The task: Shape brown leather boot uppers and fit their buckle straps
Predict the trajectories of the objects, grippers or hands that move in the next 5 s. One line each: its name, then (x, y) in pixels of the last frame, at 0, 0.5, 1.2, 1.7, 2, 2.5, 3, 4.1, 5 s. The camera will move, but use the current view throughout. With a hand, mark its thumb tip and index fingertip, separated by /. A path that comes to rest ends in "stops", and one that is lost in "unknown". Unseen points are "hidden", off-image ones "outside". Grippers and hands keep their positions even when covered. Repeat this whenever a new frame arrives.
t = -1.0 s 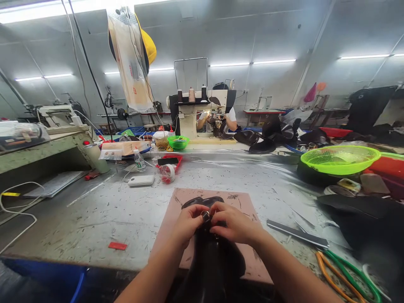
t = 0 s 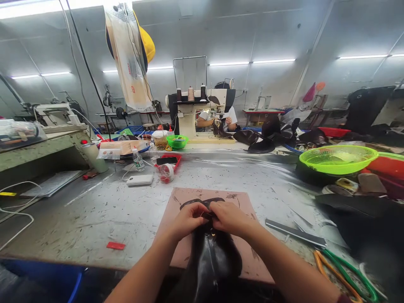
left hand: (207, 221)/(209, 215) (207, 222)/(212, 218) (209, 211)/(207, 208) (210, 218)/(211, 214) (206, 217)/(209, 215) (207, 216)/(207, 212) (204, 219)/(205, 217) (205, 219)/(205, 216) (208, 222)/(203, 225)
right hand: (214, 219)/(213, 219) (227, 213)/(219, 214) (215, 214)/(214, 214) (211, 209)/(214, 213) (218, 213)/(213, 205) (209, 213)/(213, 216) (218, 210)/(213, 204) (208, 209)/(208, 211) (212, 216)/(213, 218)

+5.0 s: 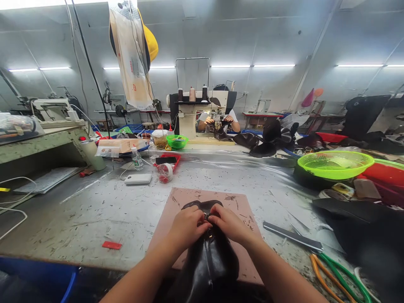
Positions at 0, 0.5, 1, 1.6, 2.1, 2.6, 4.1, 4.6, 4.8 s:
left hand: (207, 224)/(202, 226) (204, 221)/(202, 226) (201, 226)/(202, 232) (196, 229)/(195, 238) (203, 223)/(199, 222) (209, 214)/(203, 217) (206, 224)/(208, 217) (205, 223)/(202, 219) (206, 227)/(203, 225)
right hand: (211, 218)/(213, 220) (213, 223)/(209, 214) (213, 221)/(211, 216) (209, 220)/(209, 213) (209, 218)/(209, 215) (204, 227)/(212, 226) (218, 217)/(216, 218) (213, 220)/(213, 219) (213, 220)/(213, 217)

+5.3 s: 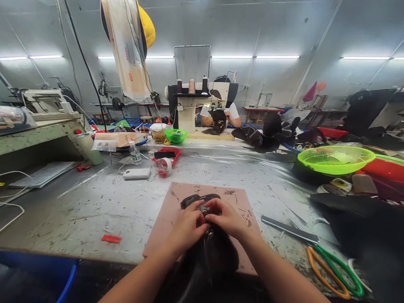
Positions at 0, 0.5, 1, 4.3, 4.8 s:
brown leather boot upper with buckle strap: (210, 250) (208, 251) (207, 249) hidden (248, 156)
left hand: (204, 226)/(202, 228) (202, 233)/(197, 234) (198, 240)/(192, 237) outside unknown
right hand: (207, 218)/(207, 209) (203, 218)/(202, 214) (214, 203)/(211, 201) unknown

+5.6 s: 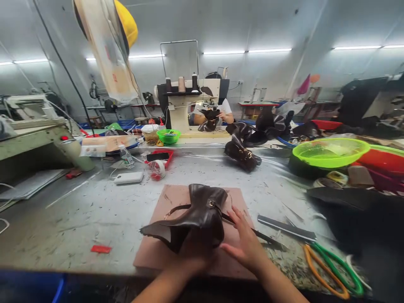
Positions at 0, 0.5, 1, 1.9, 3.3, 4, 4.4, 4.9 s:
brown leather boot upper with buckle strap: (197, 221) (195, 222) (198, 233) (194, 237) (204, 267) (202, 251) (200, 253) (204, 262)
right hand: (226, 238)/(227, 211) (229, 238)/(217, 209) (237, 241)/(231, 219) (223, 195)/(213, 191) (214, 212)/(208, 217) (217, 220)/(218, 223) (211, 230)/(215, 236) (214, 230)/(214, 222)

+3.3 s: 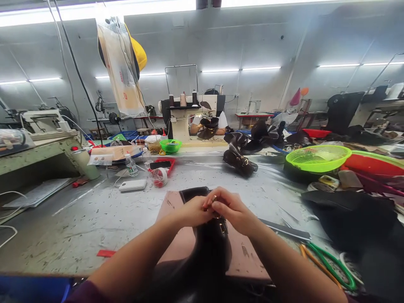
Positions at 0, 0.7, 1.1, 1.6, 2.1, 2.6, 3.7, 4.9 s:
brown leather boot upper with buckle strap: (206, 249) (205, 239) (203, 241) (206, 249) stops
left hand: (215, 216)/(215, 217) (206, 210)/(203, 206) (204, 212)/(202, 207) (208, 232)/(209, 226) (207, 227)/(209, 223) (211, 232)/(214, 228) (206, 228)/(208, 218) (209, 224)/(212, 219)
right hand: (213, 202)/(209, 208) (217, 214)/(218, 216) (212, 223)/(215, 227) (215, 224)/(214, 217) (217, 209)/(217, 212) (215, 209)/(215, 208) (213, 221)/(211, 216) (216, 224)/(214, 217)

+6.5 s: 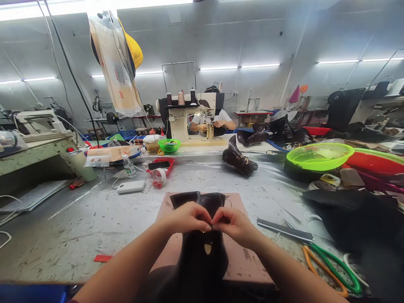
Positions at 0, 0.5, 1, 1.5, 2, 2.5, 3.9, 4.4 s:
brown leather boot upper with buckle strap: (201, 252) (195, 250) (201, 241) (203, 238) (203, 238) (201, 239) (221, 208) (227, 211)
left hand: (208, 230)/(211, 228) (206, 231)/(207, 229) (204, 235)/(203, 231) (203, 238)/(204, 240) (198, 234)/(199, 239) (195, 231)/(196, 233) unknown
right hand: (214, 227)/(215, 227) (213, 229)/(212, 234) (210, 218)/(214, 225) (207, 223)/(213, 227) (206, 216)/(212, 217) (206, 212)/(208, 210) (216, 243)/(218, 244) (266, 218)/(263, 215)

